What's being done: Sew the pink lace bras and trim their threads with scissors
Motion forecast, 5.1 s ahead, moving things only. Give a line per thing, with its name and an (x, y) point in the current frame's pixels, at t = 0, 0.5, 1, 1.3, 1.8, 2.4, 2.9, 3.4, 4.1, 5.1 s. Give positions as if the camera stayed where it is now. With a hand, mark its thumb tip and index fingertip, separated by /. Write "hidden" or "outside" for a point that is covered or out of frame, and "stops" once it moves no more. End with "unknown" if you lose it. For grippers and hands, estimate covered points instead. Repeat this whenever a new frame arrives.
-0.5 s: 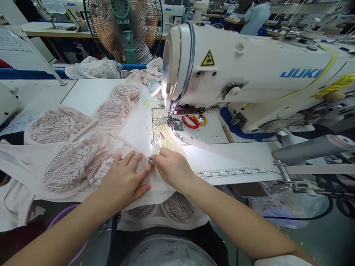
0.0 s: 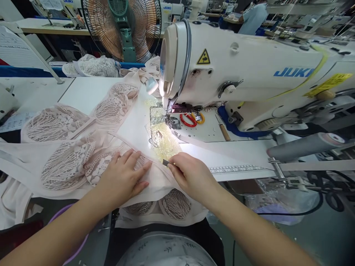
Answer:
small metal blade: (165, 163) (170, 160) (147, 156) (154, 157) (160, 158) (158, 159) (153, 156) (172, 162) (159, 161) (173, 163)
left hand: (145, 179)/(149, 164) (148, 174)/(152, 162) (155, 181)/(155, 165) (156, 181)/(157, 163) (158, 180)/(158, 164) (158, 179)/(159, 164) (157, 180)/(157, 165) (158, 180)/(158, 165) (169, 186)/(168, 167) (184, 190)/(179, 171)
right hand: (172, 165)/(174, 174) (174, 162)/(173, 166) (156, 158)/(156, 163) (163, 161)/(161, 164) (169, 162)/(166, 165) (168, 164)/(165, 167) (162, 161)/(158, 163) (178, 164)/(171, 163) (170, 165)/(167, 168) (180, 166)/(174, 167)

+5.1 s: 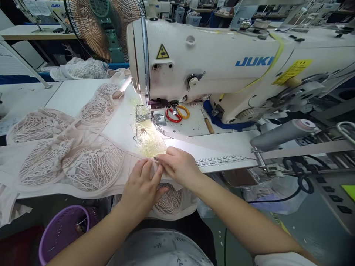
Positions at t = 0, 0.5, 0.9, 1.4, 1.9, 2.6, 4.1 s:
pink lace bra: (68, 163) (72, 162) (75, 158) (77, 159) (79, 157) (77, 160) (89, 154)
small metal blade: (156, 159) (161, 161) (176, 160) (164, 161) (181, 164) (185, 164) (181, 162)
left hand: (166, 184)/(161, 166) (162, 183)/(163, 166) (162, 181)/(164, 165) (171, 184)/(171, 167) (169, 183)/(174, 167) (169, 184)/(173, 168) (181, 186)/(184, 168)
right hand: (162, 161)/(158, 162) (167, 163)/(166, 167) (184, 163)/(181, 167) (170, 164)/(168, 165) (192, 167)/(189, 172) (196, 166)/(190, 171) (190, 165)/(183, 166)

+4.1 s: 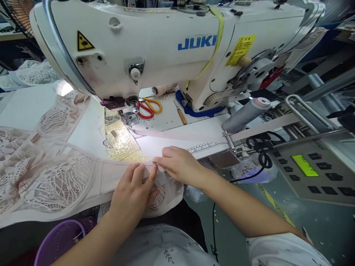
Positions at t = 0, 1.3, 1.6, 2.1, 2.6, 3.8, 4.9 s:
pink lace bra: (30, 177) (11, 196) (19, 197) (32, 188) (30, 185) (53, 176) (57, 174)
small metal blade: (154, 161) (138, 157) (140, 157) (142, 156) (145, 155) hidden hidden
short pink elastic strip: hidden hidden hidden (138, 141) (134, 164) (153, 168) (142, 169)
left hand: (155, 185)/(156, 167) (139, 196)/(139, 177) (110, 192)/(117, 183) (103, 201)/(112, 191) (97, 211)/(109, 195) (109, 177)/(116, 162) (120, 171)/(119, 151)
right hand: (162, 163)/(157, 164) (142, 165)/(141, 168) (129, 164)/(129, 169) (155, 128)/(155, 134) (145, 162)/(152, 167) (141, 135)/(142, 141) (123, 142)/(123, 143)

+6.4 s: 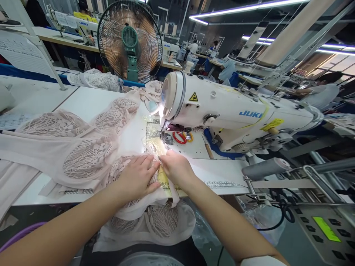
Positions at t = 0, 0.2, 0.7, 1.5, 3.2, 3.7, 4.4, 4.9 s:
pink lace bra: (108, 164) (108, 163) (108, 164) (105, 167) (123, 159) stops
small metal blade: hidden hidden hidden (204, 192) (207, 151) (196, 139) stops
short pink elastic strip: (172, 189) (173, 188) (173, 188) (195, 208) hidden hidden hidden hidden
left hand: (159, 182)/(158, 163) (158, 182)/(157, 163) (157, 182)/(157, 165) (155, 181)/(156, 167) (163, 164)/(163, 152) (158, 161)/(160, 154) (160, 159)/(165, 150) (161, 154)/(165, 150)
right hand: (165, 162)/(164, 166) (162, 159)/(160, 162) (170, 164)/(165, 162) (209, 199)/(213, 210) (207, 156)/(203, 147) (166, 160)/(167, 164) (167, 160)/(163, 149) (170, 165)/(163, 153)

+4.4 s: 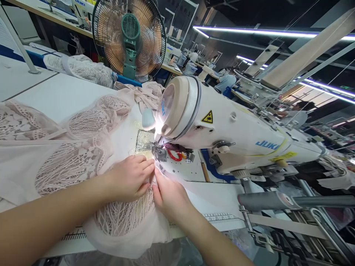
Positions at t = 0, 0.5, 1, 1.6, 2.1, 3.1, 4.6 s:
pink lace bra: (99, 181) (99, 180) (98, 180) (101, 176) (104, 175) stops
left hand: (148, 183)/(155, 170) (150, 176)/(155, 169) (152, 174)/(154, 168) (152, 171)/(154, 162) (151, 168)/(154, 159) (153, 167)/(154, 158) (152, 181)/(153, 178)
right hand: (156, 185)/(154, 167) (159, 190)/(153, 172) (163, 190)/(154, 170) (164, 185)/(155, 167) (162, 181)/(156, 174) (162, 180)/(157, 179) (161, 178)/(156, 173)

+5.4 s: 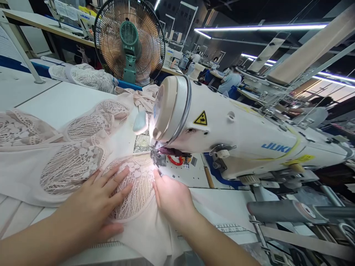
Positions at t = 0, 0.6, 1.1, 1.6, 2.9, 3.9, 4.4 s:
pink lace bra: (103, 176) (105, 167) (104, 157) (109, 154) (114, 142) (119, 135) (119, 139)
left hand: (116, 217)/(132, 188) (119, 215)/(130, 181) (118, 196)/(125, 169) (113, 181)/(123, 160) (119, 166)/(128, 148) (120, 147)/(126, 136) (150, 214)/(157, 187)
right hand: (158, 184)/(155, 170) (166, 191)/(155, 177) (165, 193)/(154, 173) (165, 195)/(154, 170) (161, 194)/(152, 169) (164, 199)/(153, 172) (167, 193)/(162, 196)

